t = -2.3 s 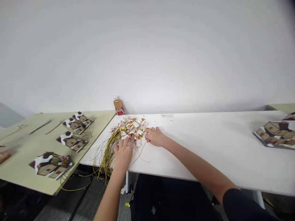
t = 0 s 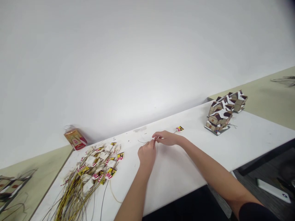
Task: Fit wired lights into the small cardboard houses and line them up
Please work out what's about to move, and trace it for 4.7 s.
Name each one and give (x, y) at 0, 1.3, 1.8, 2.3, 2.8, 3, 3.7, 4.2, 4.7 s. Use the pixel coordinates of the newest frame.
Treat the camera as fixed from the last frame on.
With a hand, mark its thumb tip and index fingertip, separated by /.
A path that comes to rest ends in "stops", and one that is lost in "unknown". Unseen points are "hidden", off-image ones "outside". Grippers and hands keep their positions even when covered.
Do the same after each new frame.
small cardboard house with snowy roof: (218, 122) hidden (171, 135) (156, 138) (155, 138) (154, 138) (150, 137) stops
wired light with red-striped yellow tag: (179, 129) hidden hidden hidden (192, 139) (192, 139) (191, 139) (187, 138) (187, 138)
left hand: (153, 143)/(153, 143) (159, 144)/(157, 137) (167, 147)/(155, 133) (160, 141)/(150, 135) (157, 138)/(148, 136) (157, 138)/(148, 136) (153, 136)/(145, 137) (151, 136)/(144, 137) (151, 136)/(144, 137)

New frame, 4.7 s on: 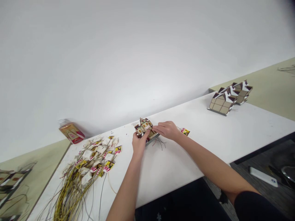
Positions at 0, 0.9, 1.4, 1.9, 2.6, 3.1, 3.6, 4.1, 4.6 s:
right hand: (154, 129)/(154, 129) (154, 133)/(154, 135) (157, 139)/(156, 138) (153, 142)/(153, 135) (156, 136)/(155, 135) (157, 135)/(155, 133) (158, 135)/(153, 133) (157, 134)/(152, 133) (157, 132)/(151, 132)

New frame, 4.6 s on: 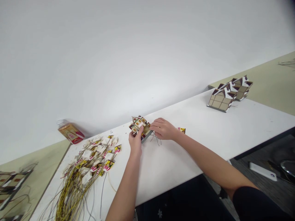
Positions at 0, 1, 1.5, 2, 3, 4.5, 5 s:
wired light with red-striped yellow tag: (182, 130) (182, 131) (182, 131) (179, 129) hidden (158, 117) (152, 127)
right hand: (156, 130)/(150, 130) (154, 138)/(152, 134) (157, 133)/(150, 131) (156, 128)/(150, 128) (165, 119)/(159, 117) (157, 121)/(155, 116) (152, 125)/(154, 125)

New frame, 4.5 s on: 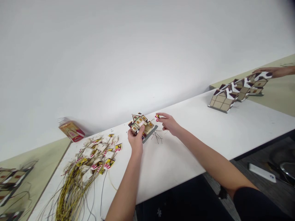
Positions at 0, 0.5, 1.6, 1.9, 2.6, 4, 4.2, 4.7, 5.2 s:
wired light with red-striped yellow tag: (159, 117) (152, 126) (149, 127) (149, 127) (148, 127) (151, 131) stops
left hand: (143, 125)/(137, 126) (144, 126)/(135, 126) (150, 130)/(136, 129) (150, 129)/(136, 128) (150, 129)/(135, 128) (154, 133)/(137, 125) (154, 133)/(138, 125) (153, 131)/(140, 124) (154, 133)/(141, 125)
right hand: (157, 121)/(156, 115) (152, 124)/(155, 124) (153, 125)/(156, 129) (154, 125)/(156, 129) (153, 125)/(155, 130) (150, 131)/(147, 123) (151, 132)/(148, 124) (152, 130)/(150, 125) (151, 130)/(151, 125)

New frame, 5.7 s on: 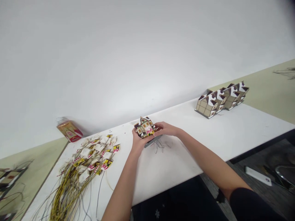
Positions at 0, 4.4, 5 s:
small cardboard house with snowy roof: (147, 130) (151, 128) (153, 131)
right hand: (153, 135)/(150, 130) (153, 132)/(156, 121) (154, 134)/(156, 121)

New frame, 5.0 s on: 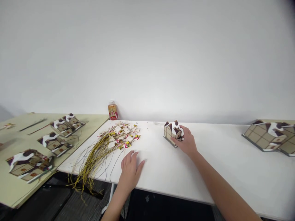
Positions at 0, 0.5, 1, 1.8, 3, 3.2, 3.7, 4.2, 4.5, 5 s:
small cardboard house with snowy roof: (174, 133) (172, 133) (171, 133) (169, 135) (162, 150) stops
wired light with red-striped yellow tag: hidden hidden hidden hidden (128, 146) (128, 146) (126, 147) (129, 140) (143, 132) (189, 152)
right hand: (173, 137)/(179, 127) (172, 137)/(178, 127) (170, 137)/(177, 127) (168, 146)/(174, 129) (155, 143)/(173, 124) (138, 153)/(142, 138) (126, 153)/(125, 148) (126, 143)/(125, 137) (140, 137)/(140, 130) (183, 152)/(185, 145)

